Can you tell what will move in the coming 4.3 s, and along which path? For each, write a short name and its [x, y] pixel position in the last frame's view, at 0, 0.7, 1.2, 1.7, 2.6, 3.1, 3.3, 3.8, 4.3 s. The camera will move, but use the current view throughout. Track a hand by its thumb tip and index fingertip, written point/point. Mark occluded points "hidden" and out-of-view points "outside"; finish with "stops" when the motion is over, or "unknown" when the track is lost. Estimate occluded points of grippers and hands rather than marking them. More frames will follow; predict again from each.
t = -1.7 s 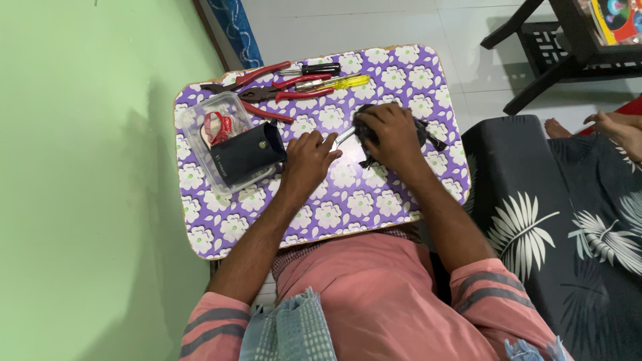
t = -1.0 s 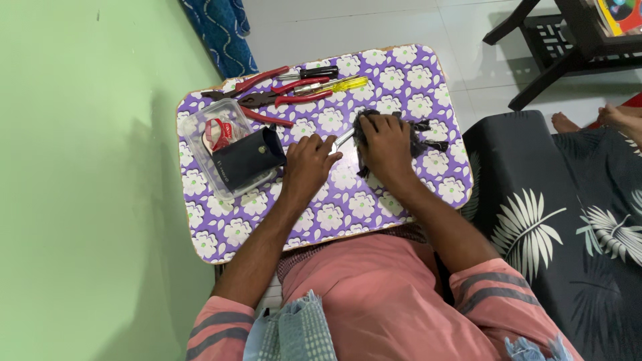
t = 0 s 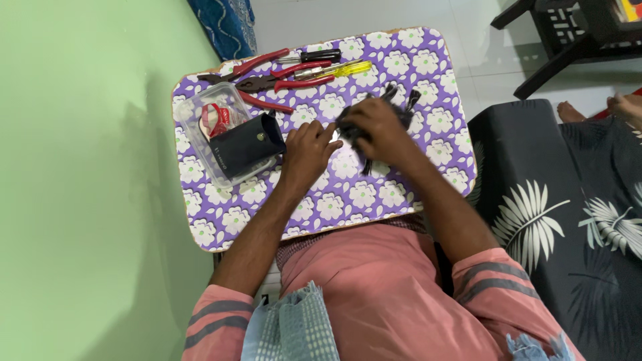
black tasseled cloth: [369, 122] [363, 129] [363, 132] [376, 118] [362, 131] [371, 131] [372, 130] [374, 131] [378, 134]
left hand: [341, 145]/[334, 126] [339, 146]/[334, 128] [334, 146]/[332, 128] [336, 142]/[327, 136] [337, 147]/[334, 141] [338, 139]/[332, 112] [340, 140]/[335, 125] [337, 139]/[329, 132] [338, 137]/[333, 125]
right hand: [359, 139]/[345, 121] [354, 144]/[347, 120] [351, 149]/[340, 128] [360, 140]/[349, 112] [352, 137]/[346, 125] [365, 142]/[349, 120] [359, 144]/[344, 125] [362, 146]/[345, 129] [364, 153]/[349, 138]

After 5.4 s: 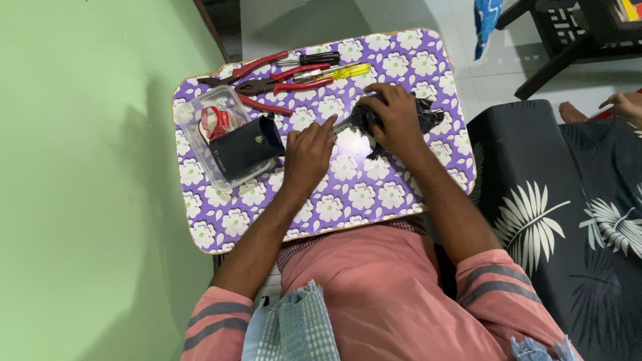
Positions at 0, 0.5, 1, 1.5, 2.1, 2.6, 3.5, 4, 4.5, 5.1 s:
black tasseled cloth: [386, 118] [426, 90] [373, 125] [374, 115] [372, 119] [373, 123] [364, 124] [387, 115] [360, 133] [381, 114]
right hand: [375, 123]/[362, 102] [431, 91]/[436, 70] [371, 128]/[350, 116] [374, 126]/[360, 99] [371, 132]/[354, 122] [372, 134]/[362, 117] [348, 137]/[349, 101] [377, 119]/[373, 93] [355, 151]/[343, 122] [370, 129]/[363, 99]

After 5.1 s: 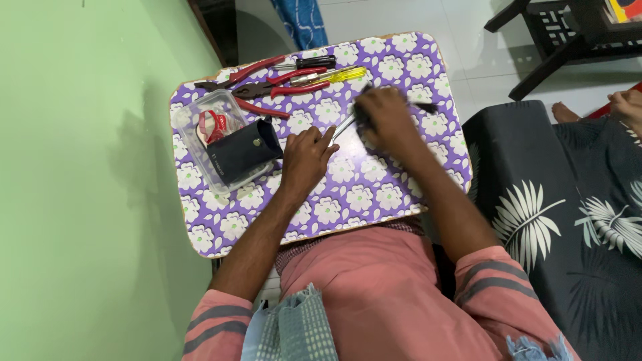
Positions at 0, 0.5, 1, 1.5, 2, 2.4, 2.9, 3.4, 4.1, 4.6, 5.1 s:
black tasseled cloth: [376, 115] [351, 133] [369, 123] [375, 118] [376, 116] [376, 114] [381, 120] [383, 114] [379, 117] [360, 123] [371, 118]
silver wrench: [346, 123] [344, 125] [341, 127] [344, 124] [345, 124] [344, 126] [345, 126] [346, 127] [344, 123] [334, 136] [341, 128]
right hand: [365, 130]/[357, 100] [347, 147]/[340, 113] [352, 139]/[353, 110] [357, 130]/[363, 104] [358, 116]/[372, 98] [358, 135]/[362, 105] [359, 126]/[365, 112] [372, 98]/[379, 90] [372, 124]/[362, 103] [357, 159]/[350, 105] [372, 125]/[352, 114]

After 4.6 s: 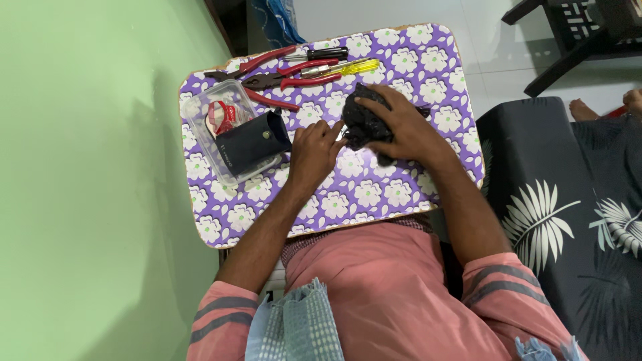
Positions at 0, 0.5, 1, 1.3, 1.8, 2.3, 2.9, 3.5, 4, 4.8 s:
black tasseled cloth: [371, 118] [383, 113] [377, 112] [383, 109] [366, 126] [363, 128] [385, 112] [369, 128] [387, 117] [392, 121]
silver wrench: [344, 131] [352, 123] [350, 122] [350, 122] hidden hidden [350, 120] [343, 129] [353, 123] [354, 121]
right hand: [367, 155]/[362, 100] [384, 121]/[364, 109] [383, 119]/[370, 97] [386, 115]/[372, 96] [367, 132]/[357, 119] [365, 143]/[348, 122] [388, 117]/[377, 97] [372, 136]/[354, 118] [382, 119]/[373, 105] [382, 119]/[374, 107]

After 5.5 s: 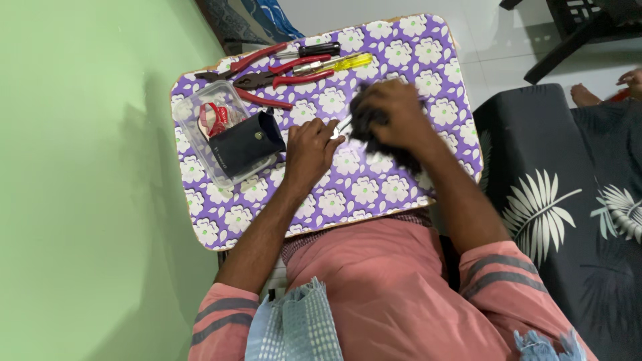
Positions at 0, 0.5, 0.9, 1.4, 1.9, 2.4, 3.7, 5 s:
black tasseled cloth: [378, 120] [387, 113] [387, 112] [373, 134] [364, 139] [375, 117] [394, 110] [362, 130]
silver wrench: [346, 122] [348, 120] [347, 121] [343, 127] [337, 134] [343, 120] [348, 118] [332, 134]
right hand: [373, 132]/[359, 115] [381, 117]/[370, 94] [380, 116]/[373, 91] [371, 129]/[360, 111] [363, 148]/[347, 132] [370, 126]/[353, 97] [387, 113]/[374, 92] [358, 144]/[348, 127]

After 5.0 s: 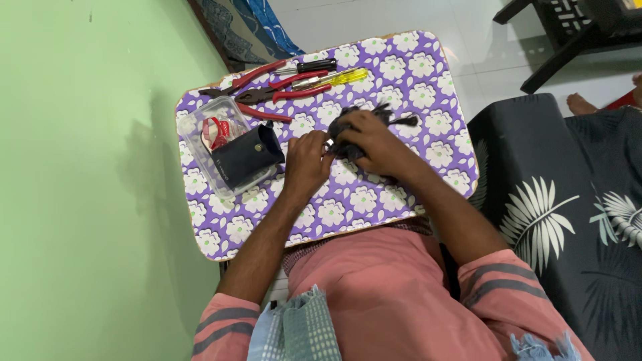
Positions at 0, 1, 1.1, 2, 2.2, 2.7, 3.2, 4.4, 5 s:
black tasseled cloth: [359, 139] [384, 129] [385, 126] [362, 141] [387, 126] [367, 135] [371, 141] [373, 139] [380, 133]
silver wrench: [330, 143] [344, 131] [345, 130] [330, 144] [344, 131] [338, 139] [339, 138] [340, 138] [344, 134]
right hand: [356, 153]/[346, 136] [366, 140]/[363, 118] [368, 129]/[367, 110] [362, 148]/[347, 129] [374, 123]/[366, 105] [369, 142]/[355, 116] [360, 143]/[350, 123] [365, 144]/[352, 122] [370, 134]/[366, 110]

